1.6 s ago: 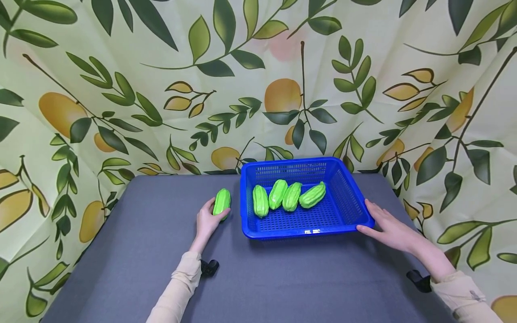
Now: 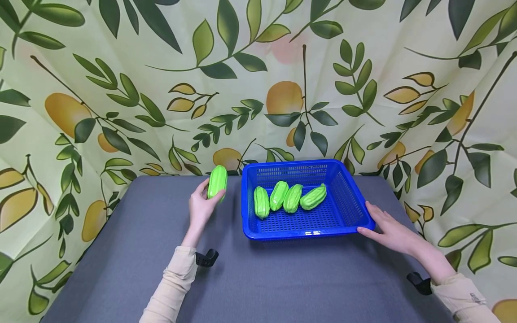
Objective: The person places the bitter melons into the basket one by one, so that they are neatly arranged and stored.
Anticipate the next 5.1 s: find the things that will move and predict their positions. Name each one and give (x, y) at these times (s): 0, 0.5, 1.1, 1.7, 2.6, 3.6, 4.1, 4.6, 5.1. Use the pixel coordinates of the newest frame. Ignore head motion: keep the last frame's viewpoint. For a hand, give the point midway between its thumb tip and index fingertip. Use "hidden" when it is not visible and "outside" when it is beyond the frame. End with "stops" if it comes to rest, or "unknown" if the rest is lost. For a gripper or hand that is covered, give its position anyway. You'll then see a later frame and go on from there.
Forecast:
green bitter melon: (217, 182) (220, 175) (230, 165) (249, 159) (276, 154) (295, 157) (303, 156) (312, 163) (319, 170)
left hand: (218, 185) (221, 178) (230, 167) (250, 161) (280, 156) (300, 158) (307, 158) (317, 164) (323, 172)

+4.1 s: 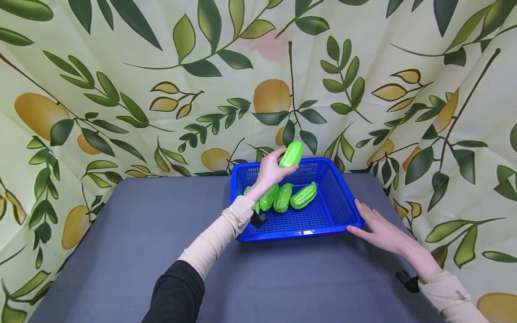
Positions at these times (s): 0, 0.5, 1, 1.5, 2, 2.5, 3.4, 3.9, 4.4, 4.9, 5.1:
green bitter melon: (292, 155) (301, 162) (307, 170) (312, 172) (316, 180) (319, 186) (321, 191) (322, 204) stops
left hand: (296, 157) (306, 163) (312, 171) (317, 173) (322, 182) (324, 188) (327, 194) (326, 198) (325, 192) (318, 179) (306, 167)

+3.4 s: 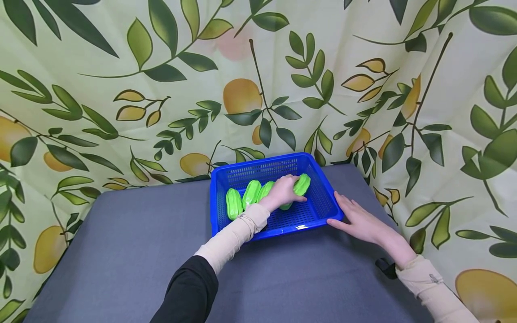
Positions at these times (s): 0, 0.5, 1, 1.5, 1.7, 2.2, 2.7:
green bitter melon: (301, 187) (303, 200) stops
left hand: (306, 189) (306, 193) (304, 188) (295, 176) (281, 165) (244, 157) (223, 163)

